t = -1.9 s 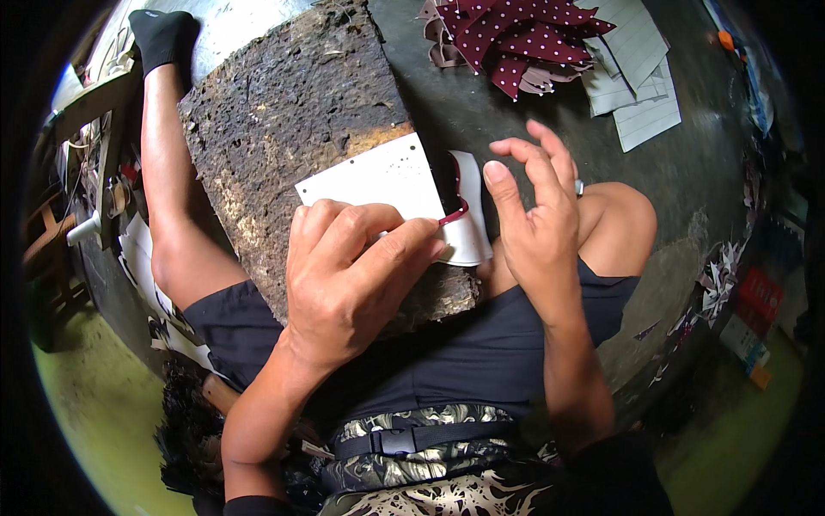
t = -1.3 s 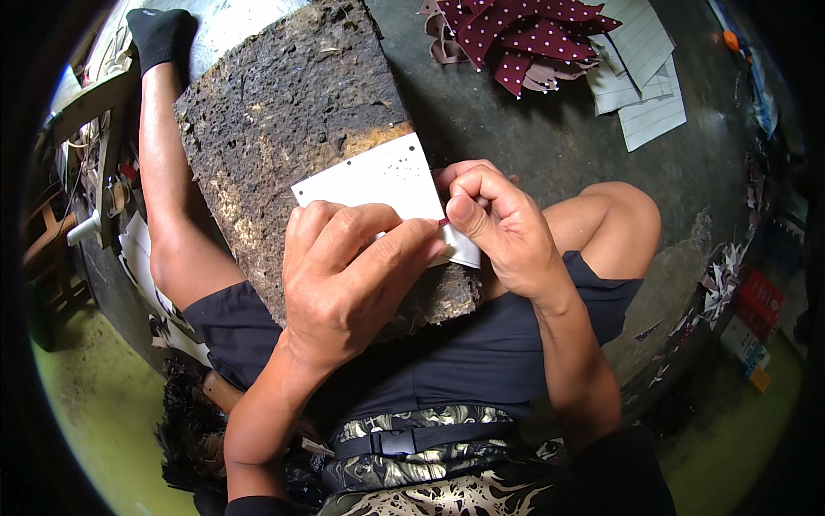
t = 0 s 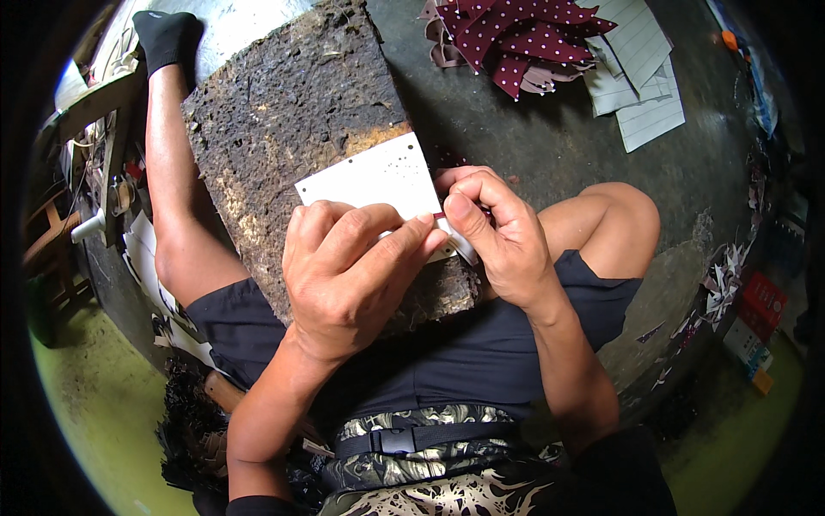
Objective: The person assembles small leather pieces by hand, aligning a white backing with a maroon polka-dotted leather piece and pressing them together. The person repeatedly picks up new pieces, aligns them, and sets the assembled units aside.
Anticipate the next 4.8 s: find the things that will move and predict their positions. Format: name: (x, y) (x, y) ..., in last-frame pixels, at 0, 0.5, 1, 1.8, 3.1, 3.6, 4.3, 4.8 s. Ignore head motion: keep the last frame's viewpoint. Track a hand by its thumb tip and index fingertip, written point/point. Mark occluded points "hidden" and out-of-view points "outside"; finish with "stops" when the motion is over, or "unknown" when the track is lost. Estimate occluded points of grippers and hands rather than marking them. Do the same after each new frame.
maroon polka-dot leather piece with white backing: (458, 240) (471, 222) (514, 276) (436, 268) (451, 256) (453, 243) (457, 224) (458, 214)
left hand: (427, 245)/(424, 223) (434, 232)/(439, 203) (486, 332)/(481, 306) (418, 227)/(417, 178) (423, 222)/(421, 196) (416, 230)/(421, 203) (415, 235)/(422, 208) (420, 238)/(419, 215)
right hand: (445, 204)/(444, 208) (473, 188)/(480, 191) (560, 264)/(541, 257) (443, 208)/(443, 202) (433, 169)/(446, 181) (432, 169)/(442, 175) (440, 158)/(452, 163) (444, 153)/(457, 158)

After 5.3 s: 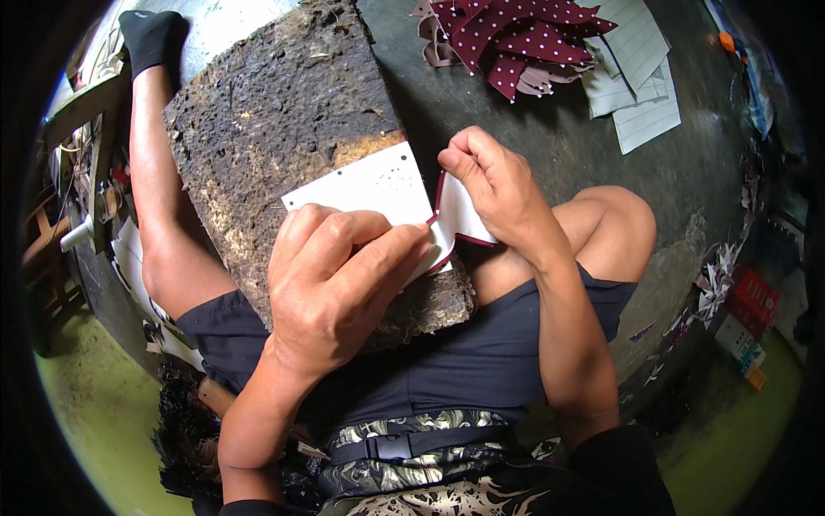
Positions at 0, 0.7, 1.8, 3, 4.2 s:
maroon polka-dot leather piece with white backing: (452, 217) (453, 213) (557, 296) outside hidden
left hand: (410, 252)/(412, 231) (404, 258)/(411, 232) (500, 290)/(524, 259) (306, 355)/(323, 324) (314, 400)/(280, 335)
right hand: (443, 151)/(454, 157) (458, 141)/(470, 149) (654, 250)/(625, 244) (747, 80)/(746, 61) (331, 409)/(307, 411)

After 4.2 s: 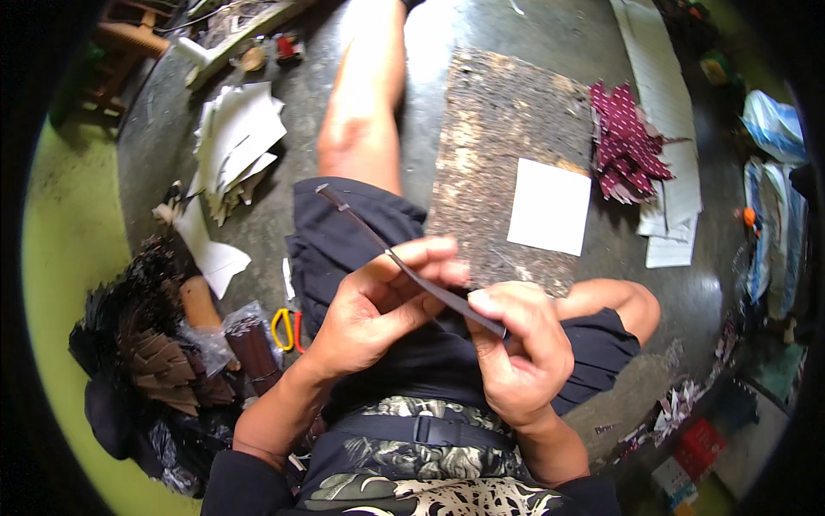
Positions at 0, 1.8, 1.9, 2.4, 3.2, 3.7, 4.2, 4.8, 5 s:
brown polka-dot leather piece with black backing: (419, 277) (500, 311) (496, 312) (492, 308) (515, 281) (510, 286) (511, 280) (265, 234) (252, 259)
left hand: (443, 308)/(448, 240) (404, 207)/(508, 225) (400, 201)/(506, 218) (403, 188)/(506, 213) (501, 256)/(506, 241) (473, 255)/(494, 232) (479, 253)/(497, 228) (255, 235)/(261, 204) (245, 256)/(249, 235)
right hand: (462, 319)/(474, 297) (509, 360)/(499, 352) (499, 364)/(490, 359) (489, 362)/(486, 358) (529, 324)/(552, 294) (512, 333)/(531, 305) (523, 325)/(537, 297) (505, 316)/(513, 287) (498, 312)/(504, 287)

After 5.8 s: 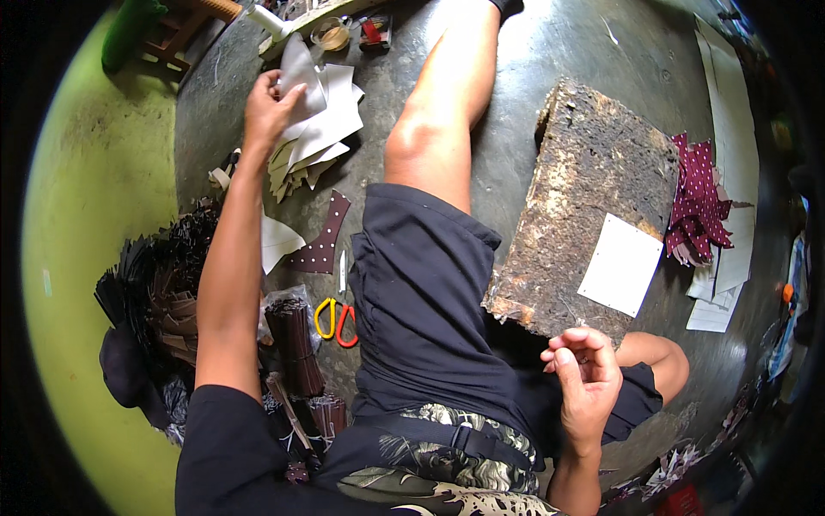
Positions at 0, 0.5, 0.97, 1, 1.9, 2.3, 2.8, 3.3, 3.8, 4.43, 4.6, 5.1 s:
maroon polka-dot leather piece with white backing: (300, 80) (587, 316) (597, 322) (598, 321) (601, 316) (603, 314) (603, 312) (606, 312) (606, 310) (611, 305) (611, 305) (617, 304)
left hand: (303, 84)/(288, 75) (580, 329)/(603, 286) (619, 293)/(635, 278) (619, 292)/(635, 276) (614, 288)/(635, 273) (612, 289)/(636, 273) (617, 283)/(637, 268) stops
right hand: (558, 353)/(567, 334) (631, 314)/(637, 300) (639, 287)/(636, 274) (641, 285)/(638, 271) (645, 265)/(630, 270) (644, 265)/(629, 268) (644, 261)/(627, 265) (647, 260)/(629, 265) (646, 263)/(624, 269) (644, 265)/(627, 268) (641, 262)/(625, 269) (648, 265)/(629, 271)

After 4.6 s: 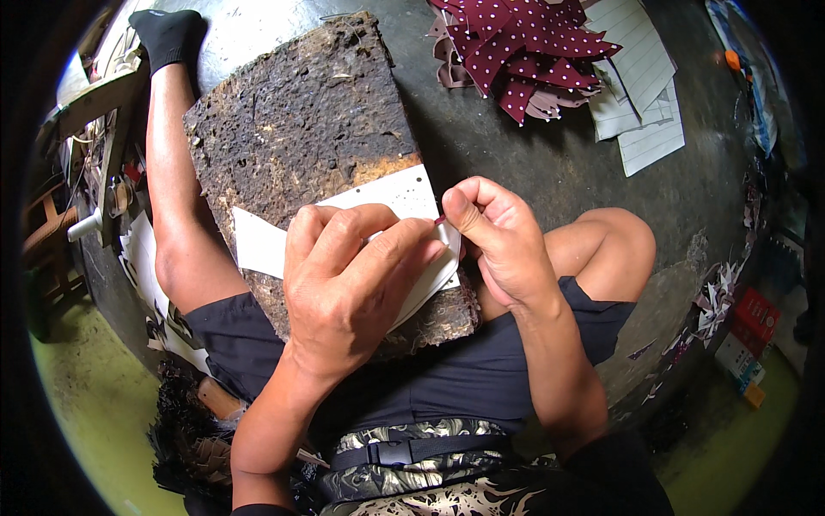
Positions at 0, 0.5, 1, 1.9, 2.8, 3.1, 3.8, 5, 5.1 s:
maroon polka-dot leather piece with white backing: (427, 280) (430, 277) (443, 267) (444, 272) (461, 257) (463, 252) (469, 240) (474, 224) (472, 223)
left hand: (422, 247)/(421, 225) (428, 249)/(424, 225) (427, 250)/(421, 227) (417, 255)/(413, 236) (416, 259)/(415, 238) (411, 267)/(424, 233) (408, 269)/(422, 230) (417, 260)/(417, 229) (422, 257)/(418, 227)
right hand: (449, 187)/(441, 205) (449, 192)/(439, 210) (455, 185)/(452, 205) (441, 199)/(453, 209) (436, 217)/(453, 207) (435, 212)/(457, 198) (445, 203)/(459, 184) (465, 191)/(478, 176) (466, 188)/(476, 175)

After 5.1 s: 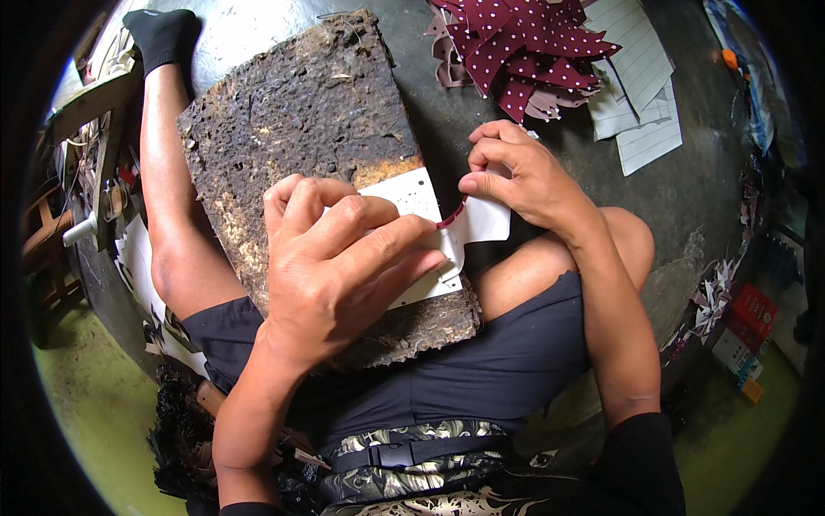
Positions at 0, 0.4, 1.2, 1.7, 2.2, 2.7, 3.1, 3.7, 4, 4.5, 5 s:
maroon polka-dot leather piece with white backing: (472, 224) (458, 252) (456, 249) (486, 292) (406, 274) (440, 252) (445, 250) (439, 261) (443, 248) (443, 245) (416, 289)
left hand: (423, 259)/(419, 230) (427, 259)/(423, 229) (420, 246)/(436, 207) (468, 329)/(464, 310) (370, 270)/(369, 254) (428, 243)/(430, 211) (424, 250)/(426, 225) (428, 252)/(428, 231) (424, 258)/(420, 236) (420, 261)/(421, 239) (415, 271)/(423, 240)
right hand: (465, 188)/(475, 175) (440, 214)/(449, 214) (450, 211)/(463, 216) (547, 279)/(539, 241) (427, 256)/(429, 243) (449, 214)/(443, 204) (439, 198)/(440, 210) (444, 193)/(441, 210) (442, 189)/(436, 209) (450, 180)/(445, 197) (450, 178)/(450, 193)

